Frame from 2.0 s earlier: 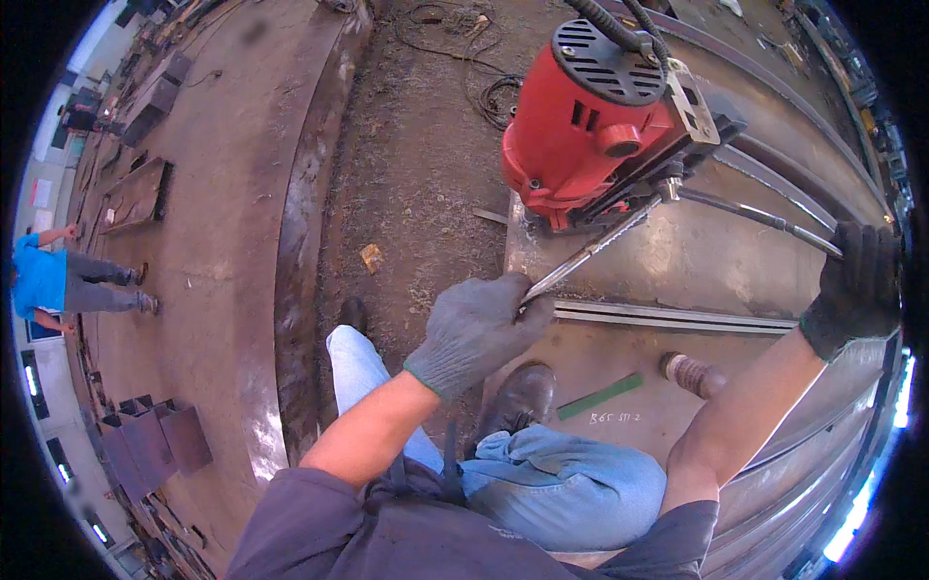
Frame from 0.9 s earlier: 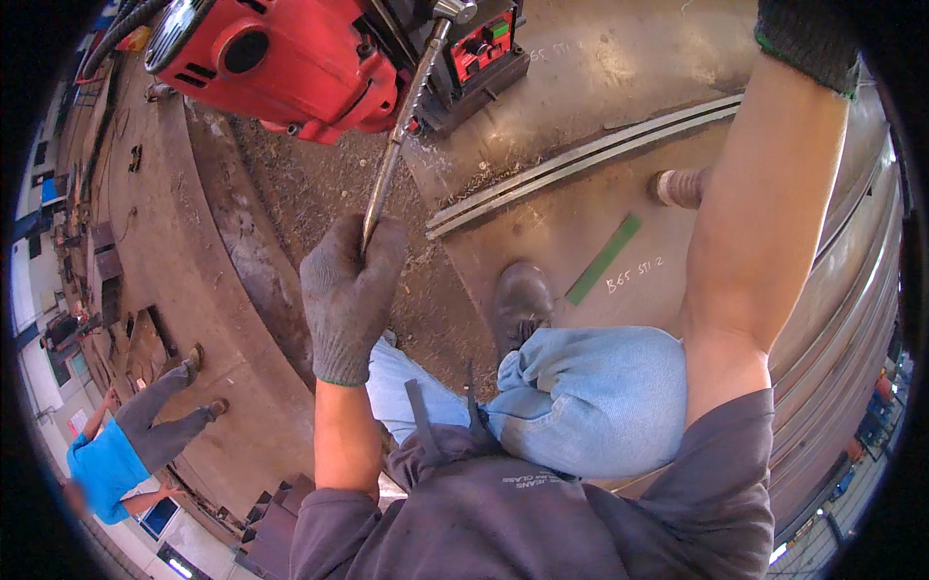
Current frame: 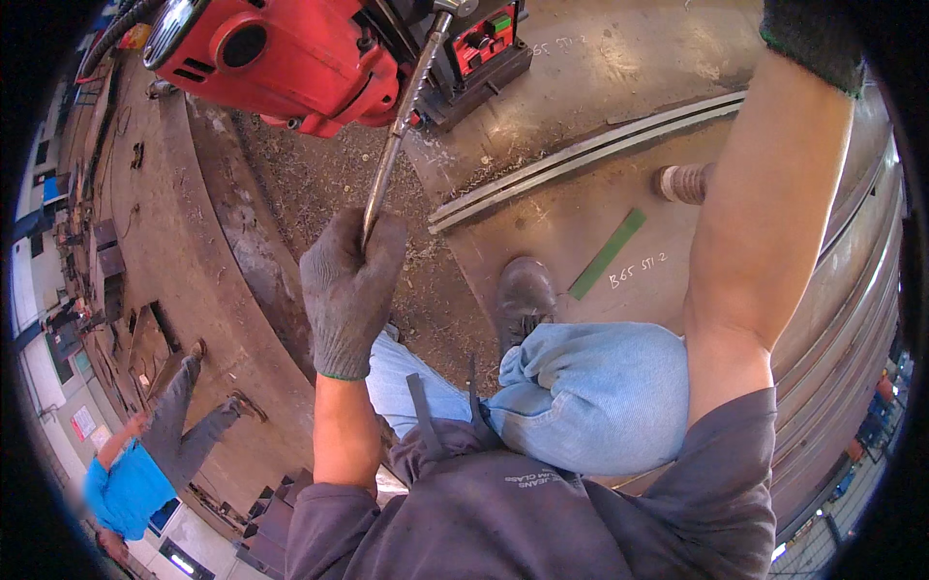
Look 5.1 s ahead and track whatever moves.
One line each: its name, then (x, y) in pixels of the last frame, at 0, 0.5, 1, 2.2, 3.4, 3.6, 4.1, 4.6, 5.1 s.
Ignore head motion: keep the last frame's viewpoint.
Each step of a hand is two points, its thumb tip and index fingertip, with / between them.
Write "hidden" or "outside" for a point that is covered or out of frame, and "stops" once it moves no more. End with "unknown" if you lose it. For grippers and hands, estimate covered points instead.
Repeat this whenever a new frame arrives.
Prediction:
brownish plastic bottle with dark cap: (684, 183) (684, 183) (705, 189) (708, 187) (524, 196) (502, 193) (450, 186) (464, 176) (628, 182)
metal drill feed handle with black grips: (449, 6) (448, 10) (448, 5) (434, 2) (415, 22) (387, 43) (372, 53) (381, 47) (434, 10)
left hand: (387, 220)/(377, 232) (390, 226)/(375, 239) (389, 223)/(371, 234) (373, 230)/(363, 237) (425, 225)/(410, 237) (431, 221)/(417, 235) (434, 221)/(398, 198) (431, 220)/(403, 200) (416, 226)/(406, 234)
right hand: outside (862, 148)/(851, 133) (709, 182)/(735, 182) (685, 171)/(716, 192) (548, 205)/(569, 147) (509, 206)/(524, 158) (489, 198)/(505, 149) (485, 199)/(502, 153) (651, 160)/(683, 140)

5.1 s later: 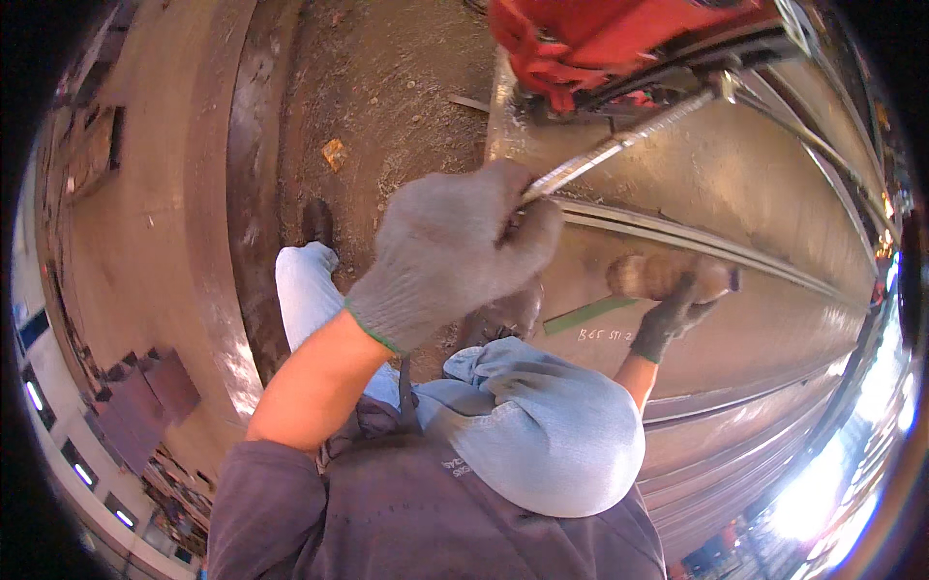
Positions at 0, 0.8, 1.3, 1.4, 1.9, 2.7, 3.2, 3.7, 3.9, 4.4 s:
brownish plastic bottle with dark cap: (672, 277) (693, 321) stops
metal drill feed handle with black grips: (723, 87) (679, 85) (705, 84) (722, 82) (720, 86) (727, 91) (718, 85) (729, 90) (735, 94) (715, 79)
left hand: (546, 215)/(513, 208) (525, 196)/(484, 180) (522, 190)/(489, 177) (519, 187)/(496, 178) (602, 304)/(604, 233) (550, 286)/(539, 241) (561, 211)/(524, 215) (560, 209)/(526, 216) (562, 209)/(525, 217) (555, 211)/(518, 221)
right hand: (692, 270)/(713, 267) (698, 310)/(709, 337) (718, 348)/(725, 351) (753, 374)/(758, 365) (899, 238)/(893, 231) unknown

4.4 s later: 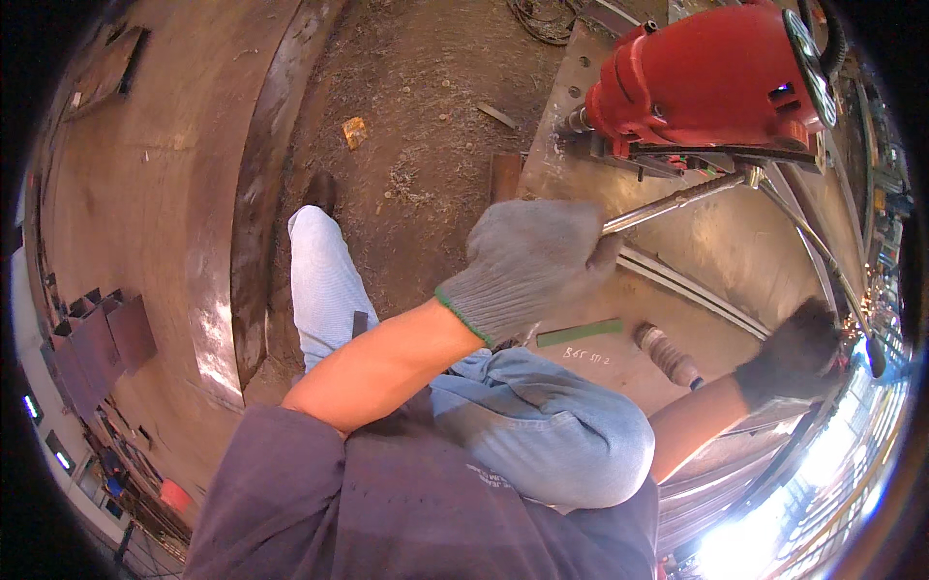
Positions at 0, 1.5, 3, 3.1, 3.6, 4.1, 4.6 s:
brownish plastic bottle with dark cap: (669, 357) (668, 346) (550, 285) (550, 283) (598, 269) (607, 266) (607, 265)
metal drill feed handle with black grips: (752, 175) (661, 173) (637, 160) stops
left hand: (609, 241)/(573, 242) (591, 221)/(569, 185) (583, 209)/(546, 180) (584, 209)/(548, 178) (581, 204)/(545, 176) (582, 205)/(549, 179) (579, 202)/(552, 173)
right hand: (819, 314)/(824, 314) (681, 352)/(693, 343) (579, 228)/(545, 213) (581, 227)/(546, 212) (598, 247)/(616, 223) (611, 246)/(623, 227) (612, 247)/(624, 227)

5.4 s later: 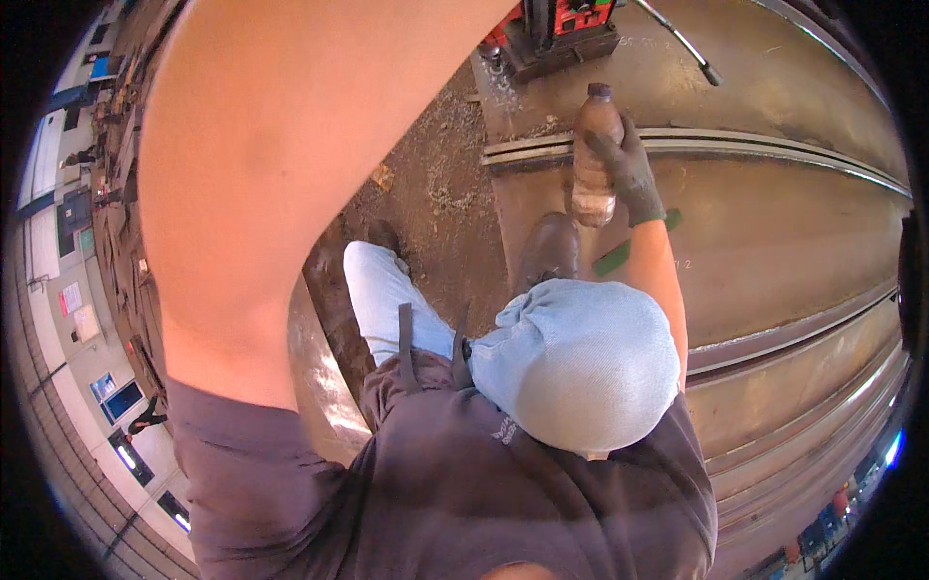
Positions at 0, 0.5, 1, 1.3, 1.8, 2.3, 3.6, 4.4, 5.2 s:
brownish plastic bottle with dark cap: (597, 157) (590, 165) (572, 193) (578, 193) (562, 183) (566, 181) (663, 162) (652, 153) (647, 151)
metal drill feed handle with black grips: (660, 22) (649, 40) (666, 83) (616, 30) outside outside outside outside outside
left hand: outside outside outside outside (467, 130)/(461, 136) (477, 121)/(458, 130) (480, 129)/(453, 138) (451, 124)/(440, 129) (443, 122)/(433, 126)
right hand: (587, 132)/(607, 113) (575, 140)/(594, 117) (551, 175)/(565, 140) (557, 180)/(561, 149) (539, 148)/(554, 128) (539, 125)/(546, 131) (637, 154)/(693, 151) (625, 148)/(678, 145) (621, 146)/(670, 143)

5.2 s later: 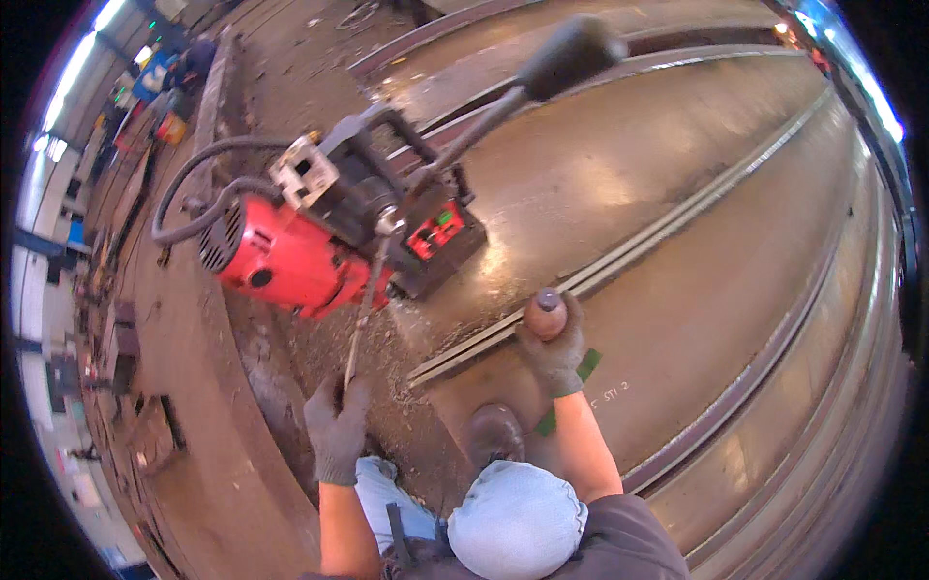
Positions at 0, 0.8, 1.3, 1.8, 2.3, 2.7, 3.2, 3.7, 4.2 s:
brownish plastic bottle with dark cap: (546, 315) (552, 318) (550, 318) (551, 318) (555, 319) (637, 305) (652, 313) (632, 322) (632, 322)
left hand: (357, 381)/(355, 378) (368, 382)/(362, 382) (368, 381)/(362, 381) (367, 381)/(362, 382) (369, 379)/(362, 379) (370, 382)/(361, 380) (369, 382)/(363, 380) (368, 379)/(362, 377) (332, 386)/(341, 371)
right hand: (518, 327)/(563, 296) (529, 325)/(579, 292) (528, 326)/(578, 290) (528, 327)/(578, 292) (534, 322)/(582, 292) (682, 285)/(662, 295) (661, 309)/(695, 304) (636, 292)/(650, 276) (470, 225)/(447, 180)

